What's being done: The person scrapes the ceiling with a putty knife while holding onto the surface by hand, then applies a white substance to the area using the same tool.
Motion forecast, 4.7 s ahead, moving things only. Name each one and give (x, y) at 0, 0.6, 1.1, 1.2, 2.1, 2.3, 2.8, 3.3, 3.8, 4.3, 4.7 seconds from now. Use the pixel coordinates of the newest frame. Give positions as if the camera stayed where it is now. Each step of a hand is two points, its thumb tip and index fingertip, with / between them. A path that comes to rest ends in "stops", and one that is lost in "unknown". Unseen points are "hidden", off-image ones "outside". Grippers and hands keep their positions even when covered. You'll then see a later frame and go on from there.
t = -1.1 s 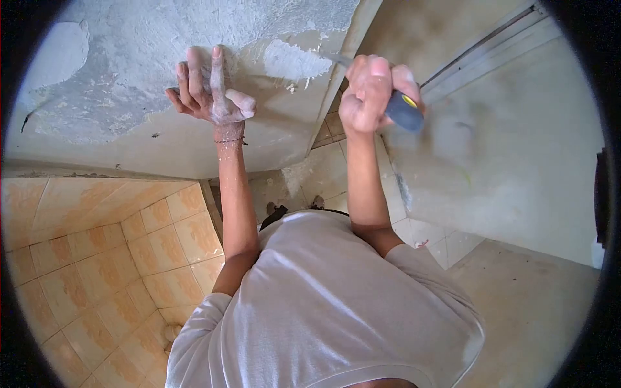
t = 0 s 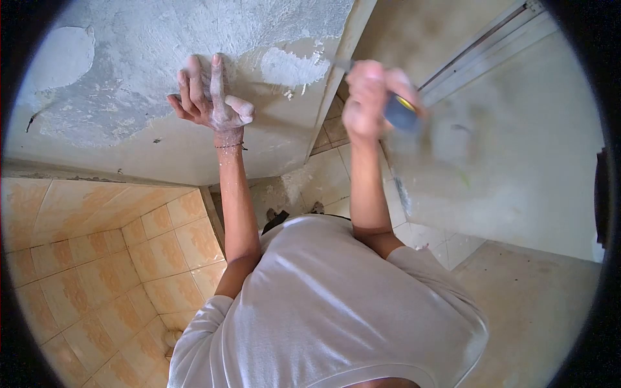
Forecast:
putty knife with gray and yellow handle: (371, 85) (394, 97) (403, 89) (370, 84) (402, 71) (375, 45) (396, 80) (409, 85) (377, 69) (407, 98) (398, 97)
right hand: (397, 90)/(388, 108) (405, 94)/(409, 113) (409, 85)/(415, 96) (375, 66)/(381, 85) (412, 47)/(407, 65) (385, 25)/(380, 45) (402, 68)/(405, 83) (411, 74)/(410, 90) (374, 56)/(373, 58) (413, 108)/(411, 115) (419, 101)/(418, 119)

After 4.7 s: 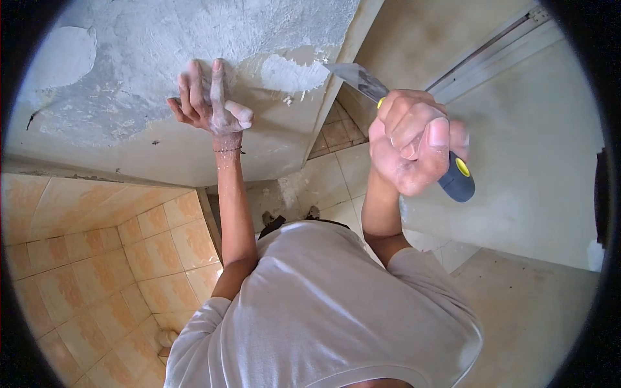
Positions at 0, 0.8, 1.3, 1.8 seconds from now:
putty knife with gray and yellow handle: (396, 112) (383, 116) (340, 87) (365, 103)
right hand: (416, 116)/(415, 133) (388, 112)/(392, 132) (341, 78)/(347, 96) (376, 106)/(384, 107)

